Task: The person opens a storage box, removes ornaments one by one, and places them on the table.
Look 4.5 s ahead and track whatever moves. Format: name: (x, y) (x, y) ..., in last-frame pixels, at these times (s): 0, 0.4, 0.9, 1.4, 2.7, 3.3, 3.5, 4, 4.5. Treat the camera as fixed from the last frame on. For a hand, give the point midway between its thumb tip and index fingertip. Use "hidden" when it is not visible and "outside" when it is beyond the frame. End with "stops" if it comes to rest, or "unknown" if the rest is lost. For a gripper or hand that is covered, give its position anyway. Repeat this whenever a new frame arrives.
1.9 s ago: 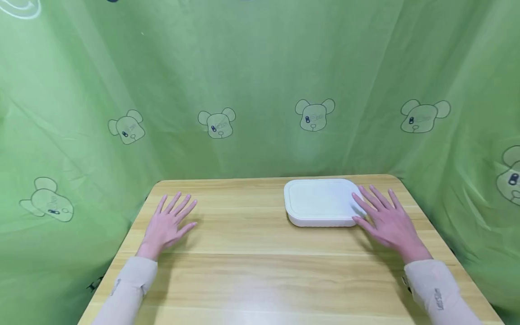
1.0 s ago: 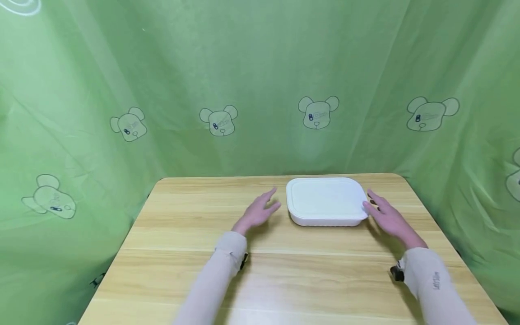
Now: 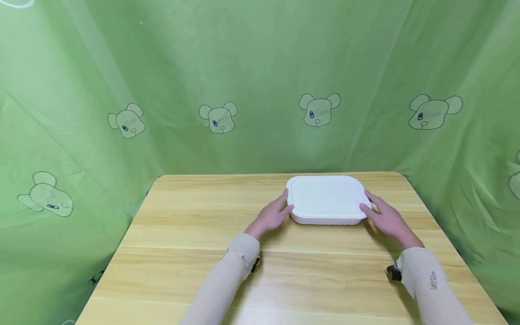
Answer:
white box lid: (327, 196) (327, 195) (329, 193) (331, 194) (341, 257) stops
left hand: (302, 195) (302, 195) (301, 195) (302, 195) (306, 243) stops
right hand: (374, 196) (374, 195) (375, 192) (382, 193) (390, 239) (384, 243) stops

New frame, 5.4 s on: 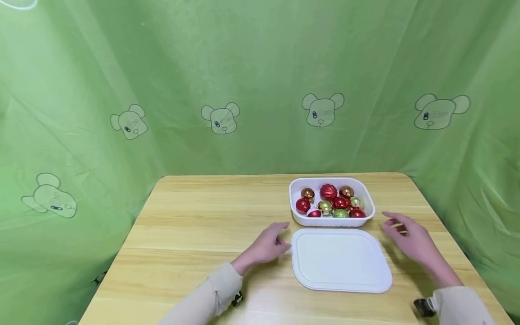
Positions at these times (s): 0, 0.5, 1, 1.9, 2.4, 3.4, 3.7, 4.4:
shiny red ball ornament: (303, 206) (303, 206) (303, 206) (304, 206) (305, 203) (299, 192) (295, 191) (282, 190)
left hand: (302, 233) (307, 202) (315, 198) (320, 204) (321, 200) (315, 189) (310, 188) (298, 187)
right hand: (393, 218) (386, 190) (380, 191) stops

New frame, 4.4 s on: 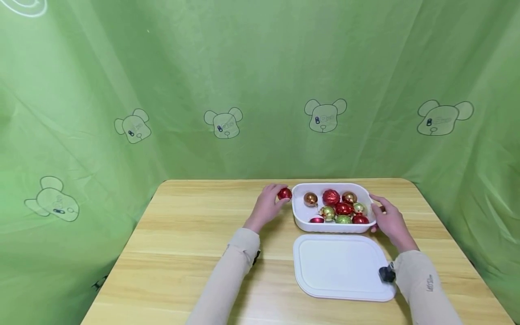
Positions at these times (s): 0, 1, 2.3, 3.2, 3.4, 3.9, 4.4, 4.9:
shiny red ball ornament: (284, 195) (276, 204) (285, 207) stops
left hand: (300, 192) (291, 201) (307, 195) (327, 202) (327, 203) (327, 206) (329, 205) (329, 199)

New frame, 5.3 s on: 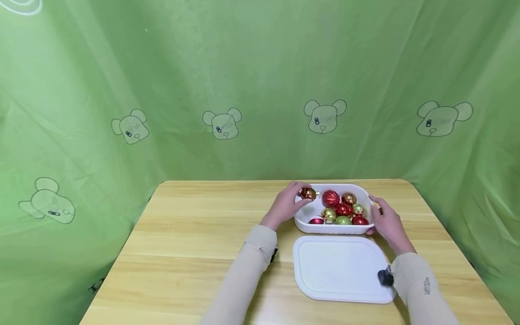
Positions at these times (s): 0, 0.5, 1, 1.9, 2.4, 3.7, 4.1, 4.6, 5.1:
bronze ball ornament: (309, 194) (289, 188) (271, 192) (268, 205) (268, 207) (272, 204) stops
left hand: (322, 193) (302, 187) (285, 190) (283, 203) (283, 204) (282, 199) (297, 193) (330, 208) (335, 213)

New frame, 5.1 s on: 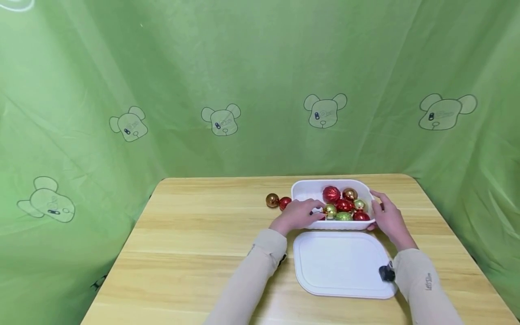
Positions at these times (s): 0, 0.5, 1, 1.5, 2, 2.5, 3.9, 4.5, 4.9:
red and white ball ornament: (319, 216) (321, 216) (321, 215) (322, 215) (322, 211) (316, 202) (257, 193) (258, 199) (258, 201)
left hand: (336, 209) (337, 213) (337, 213) (337, 212) (336, 207) (328, 198) (272, 192) (272, 195) (273, 197)

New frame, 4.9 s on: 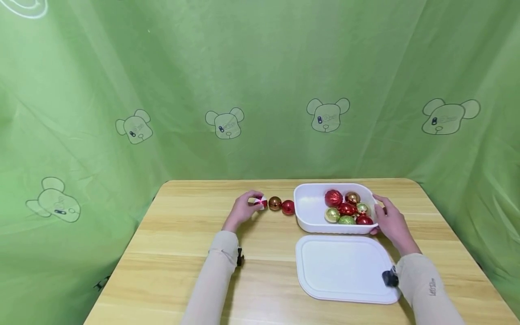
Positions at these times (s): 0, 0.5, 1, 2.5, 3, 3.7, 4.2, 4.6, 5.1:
gold ball ornament: (331, 215) (331, 215) (331, 215) (330, 216) (329, 216) (329, 210) (322, 203) (307, 197) (288, 195)
left hand: (276, 200) (276, 203) (280, 193) (348, 215) (348, 216) (346, 206) (336, 198) (321, 194) (303, 191)

